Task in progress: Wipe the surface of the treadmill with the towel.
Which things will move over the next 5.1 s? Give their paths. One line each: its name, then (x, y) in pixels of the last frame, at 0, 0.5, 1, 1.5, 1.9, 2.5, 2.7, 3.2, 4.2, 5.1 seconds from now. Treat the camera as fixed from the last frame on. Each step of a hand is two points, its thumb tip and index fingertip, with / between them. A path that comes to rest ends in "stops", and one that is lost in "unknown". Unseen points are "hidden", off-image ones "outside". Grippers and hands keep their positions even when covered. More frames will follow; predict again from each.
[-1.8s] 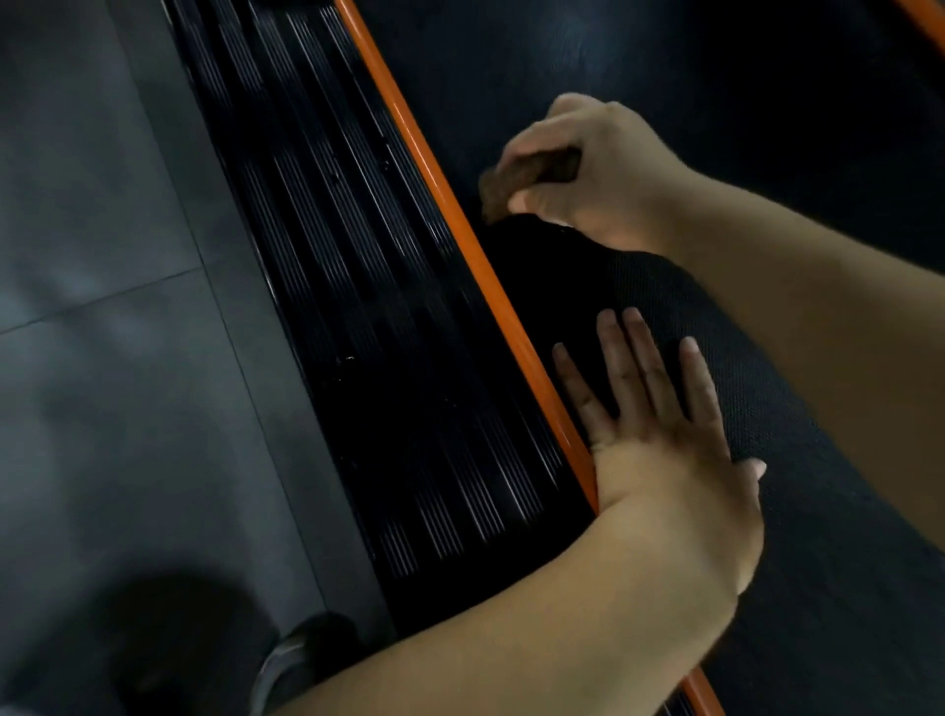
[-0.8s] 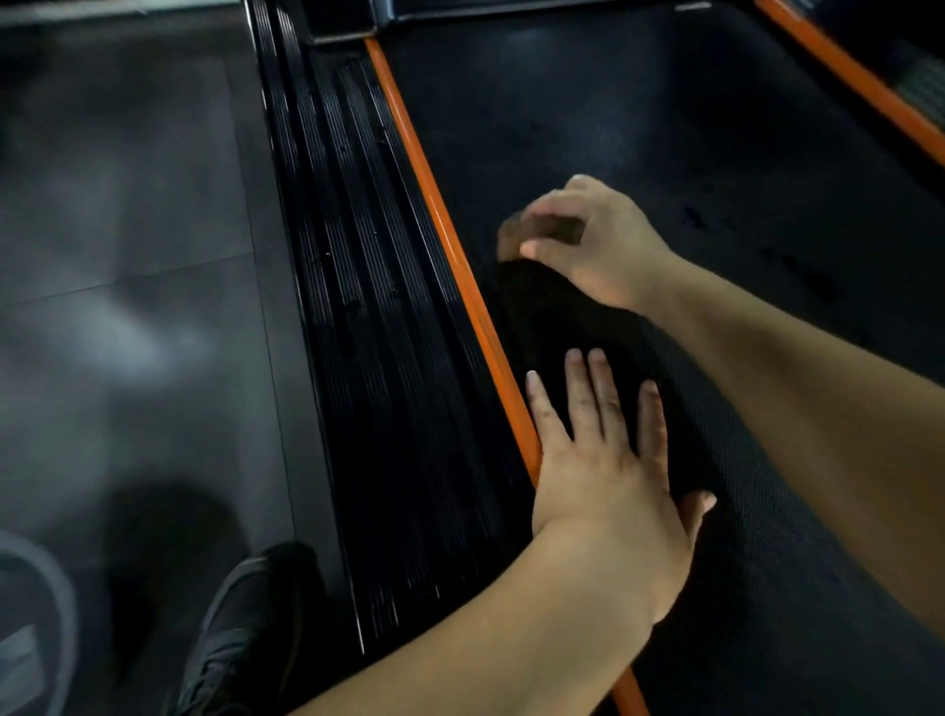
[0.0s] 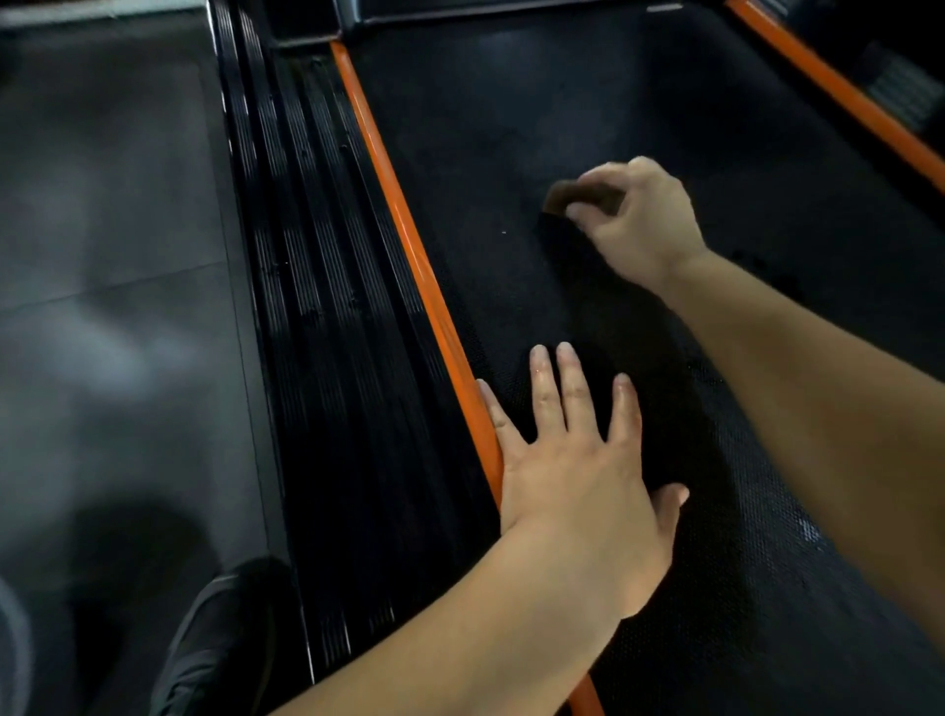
small brown folded towel: (577, 193) (630, 222) (668, 241) (750, 185) (759, 181) (786, 170) (810, 162) (858, 143) (911, 188) (881, 220)
left hand: (677, 475)/(626, 360) (685, 430)/(636, 322) (681, 426)/(637, 320) (748, 392)/(703, 298) (776, 386)/(722, 292) (796, 388)/(758, 297) (796, 389)/(757, 299) (798, 390)/(758, 297) (797, 389)/(753, 299) (795, 389)/(750, 297)
right hand: (570, 207)/(573, 184) (621, 238)/(618, 217) (657, 261)/(653, 241) (734, 199)/(732, 179) (746, 192)/(740, 179) (777, 184)/(778, 168) (800, 174)/(799, 160) (861, 148)/(869, 141) (890, 200)/(879, 189) (877, 224)/(874, 212)

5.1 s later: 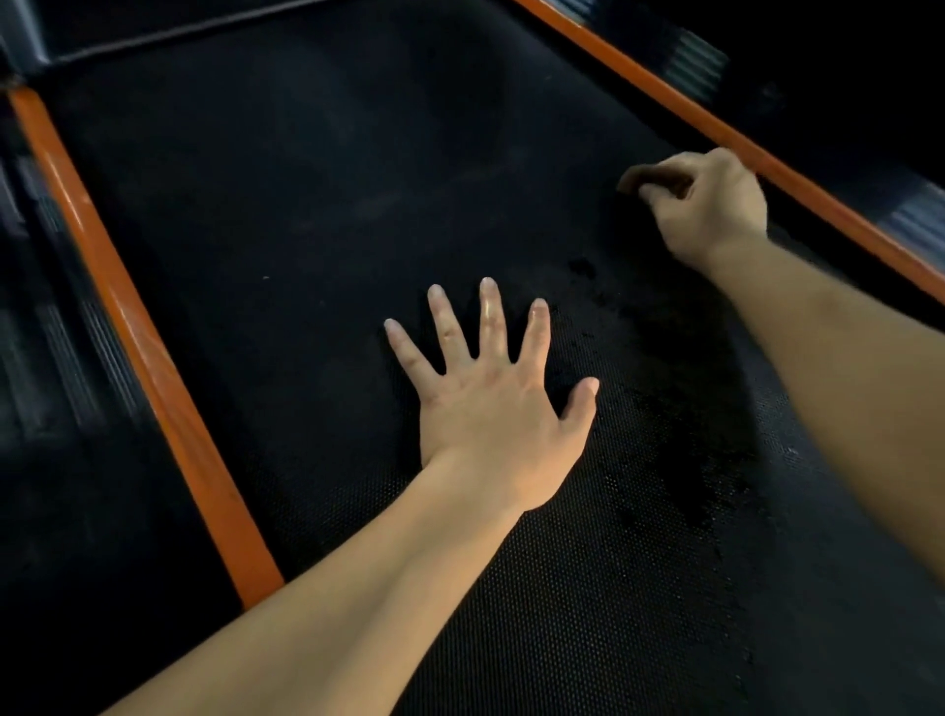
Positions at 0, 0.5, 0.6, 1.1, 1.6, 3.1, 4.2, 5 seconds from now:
small brown folded towel: (651, 176) (670, 205) (682, 203) (684, 207) (596, 241) (495, 427) (286, 367) (272, 392)
left hand: (591, 375)/(535, 288) (591, 376)/(535, 288) (591, 375)/(536, 286) (590, 376)/(534, 291) (553, 507)/(503, 395) (559, 682)/(483, 528) outside/(507, 583) outside/(531, 587)
right hand: (647, 182)/(646, 169) (666, 216)/(667, 204) (679, 209)/(675, 201) (672, 216)/(675, 209) (580, 252)/(586, 236) (489, 450)/(472, 416) (281, 390)/(272, 362) (267, 412)/(262, 382)

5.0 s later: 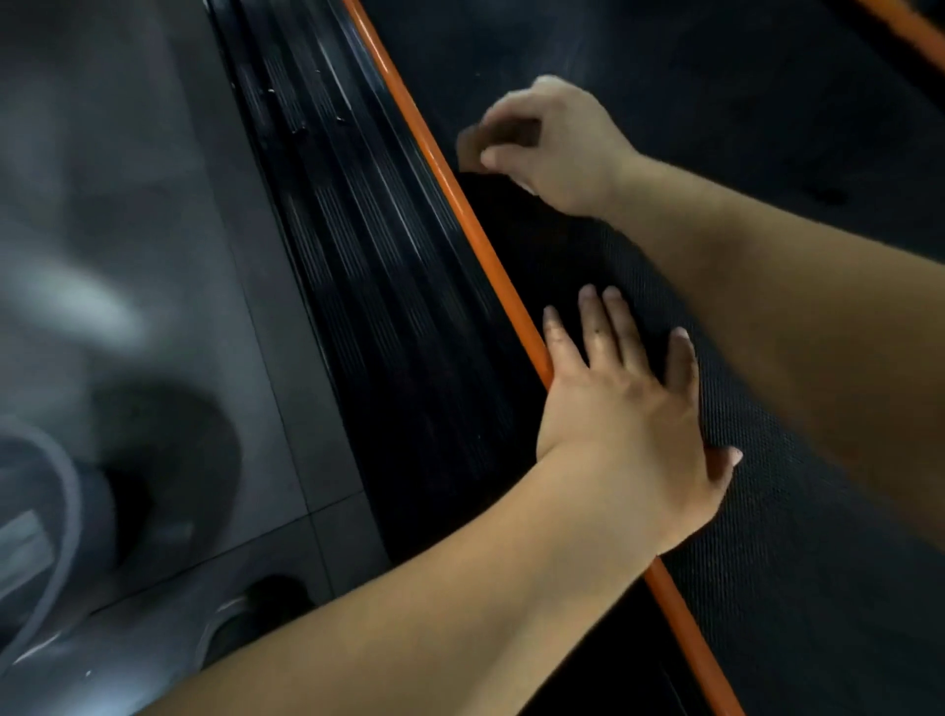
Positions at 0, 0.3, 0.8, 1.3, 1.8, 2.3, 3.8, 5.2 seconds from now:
small brown folded towel: (492, 140) (541, 200) (534, 166) (533, 176) (499, 173) (650, 227) outside outside
left hand: (728, 434)/(678, 310) (725, 441)/(679, 316) (716, 439)/(677, 317) (727, 449)/(690, 331) (722, 447)/(694, 331) (737, 443)/(706, 328) (907, 380)/(854, 278) (918, 382)/(870, 278)
right hand: (488, 153)/(482, 134) (533, 225)/(518, 206) (528, 184)/(511, 161) (528, 201)/(512, 174) (495, 195)/(478, 172) (643, 253)/(631, 228) outside outside

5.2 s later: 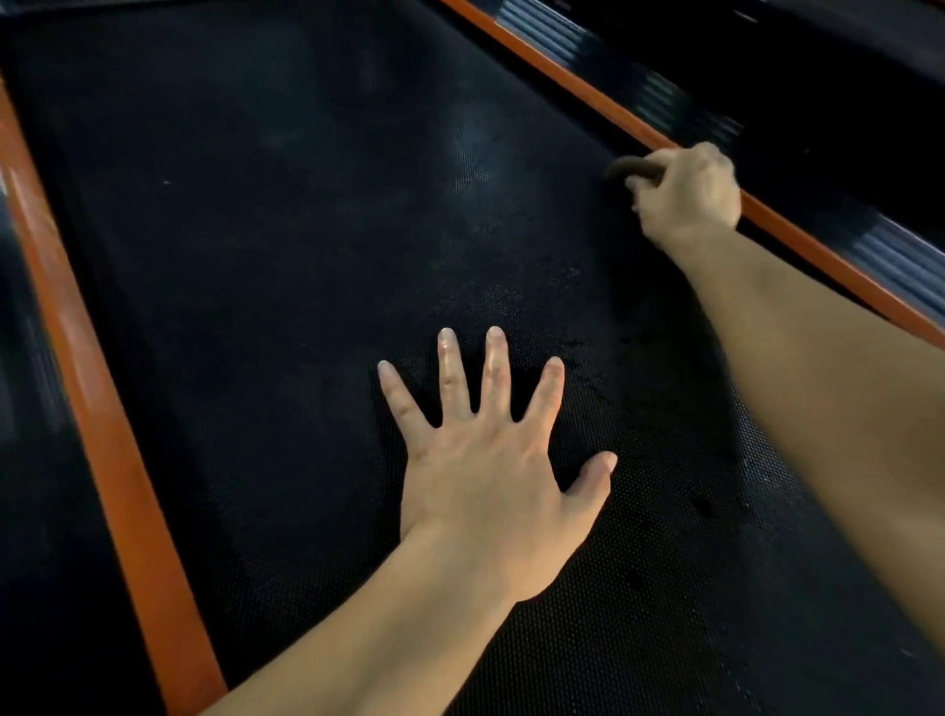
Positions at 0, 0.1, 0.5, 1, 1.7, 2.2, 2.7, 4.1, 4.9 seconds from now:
small brown folded towel: (635, 167) (681, 193) (739, 231) (688, 261) (664, 276) (538, 319) (453, 395) (278, 475) (609, 349)
left hand: (612, 448)/(559, 343) (611, 448)/(558, 342) (611, 450)/(556, 343) (610, 450)/(554, 347) (571, 486)/(531, 378) (525, 614)/(459, 474) (511, 643)/(449, 491) outside/(452, 603) (621, 685)/(541, 503)
right hand: (637, 174)/(644, 168) (683, 204)/(689, 203) (732, 242)/(735, 231) (679, 271)/(682, 268) (659, 278)/(658, 276) (528, 328)/(530, 310) (445, 408)/(441, 377) (283, 506)/(254, 494) (605, 370)/(591, 345)

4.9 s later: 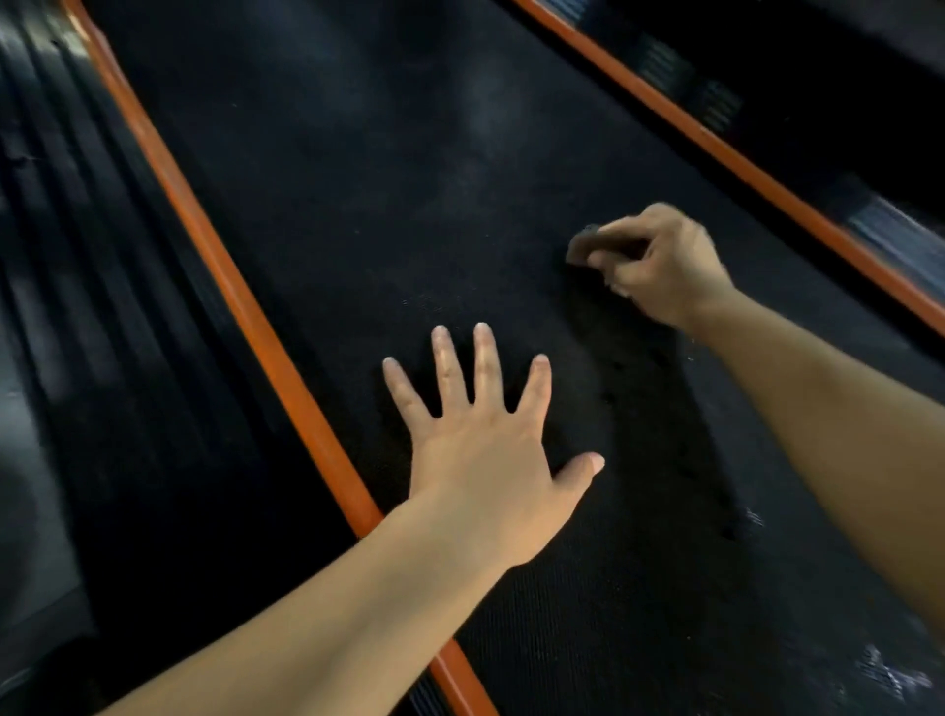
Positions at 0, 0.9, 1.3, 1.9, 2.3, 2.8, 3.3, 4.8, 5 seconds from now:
small brown folded towel: (598, 244) (769, 203) (787, 222) (671, 277) (658, 294) (576, 316) (560, 310) (415, 339) (478, 401)
left hand: (595, 446)/(544, 339) (603, 456)/(546, 345) (602, 456)/(546, 347) (603, 455)/(544, 346) (602, 455)/(543, 347) (597, 453)/(541, 348) (604, 514)/(548, 420) (607, 615)/(561, 484) (611, 627)/(565, 489)
right hand: (594, 260)/(584, 242) (759, 208)/(762, 214) (771, 230)/(773, 227) (664, 287)/(662, 278) (650, 304)/(651, 290) (567, 329)/(563, 313) (557, 321)/(551, 301) (415, 354)/(399, 336) (477, 423)/(451, 408)

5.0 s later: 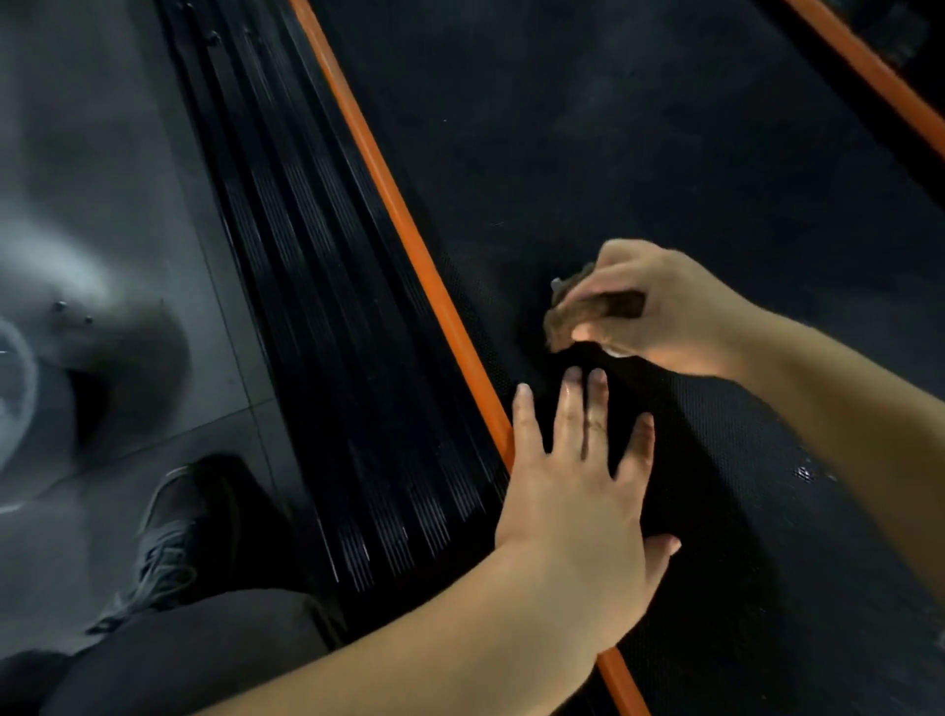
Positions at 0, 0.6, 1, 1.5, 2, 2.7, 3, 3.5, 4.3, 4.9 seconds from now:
small brown folded towel: (582, 309) (739, 250) (886, 211) (923, 250) outside (843, 332) (918, 287) (826, 353) (914, 345) (936, 402)
left hand: (671, 518)/(650, 399) (720, 419)/(685, 316) (773, 410)/(737, 308) (776, 413)/(741, 309) (780, 415)/(738, 313) (774, 411)/(736, 313) (774, 415)/(735, 316) (768, 433)/(754, 341) (771, 463)/(775, 361) (846, 463)/(875, 388)
right hand: (577, 328)/(555, 312) (738, 266)/(740, 240) (876, 220)/(884, 209) (918, 262)/(913, 254) outside (834, 343)/(833, 323) (905, 291)/(907, 290) (819, 361)/(821, 339) (900, 344)/(905, 334) (910, 402)/(915, 383)

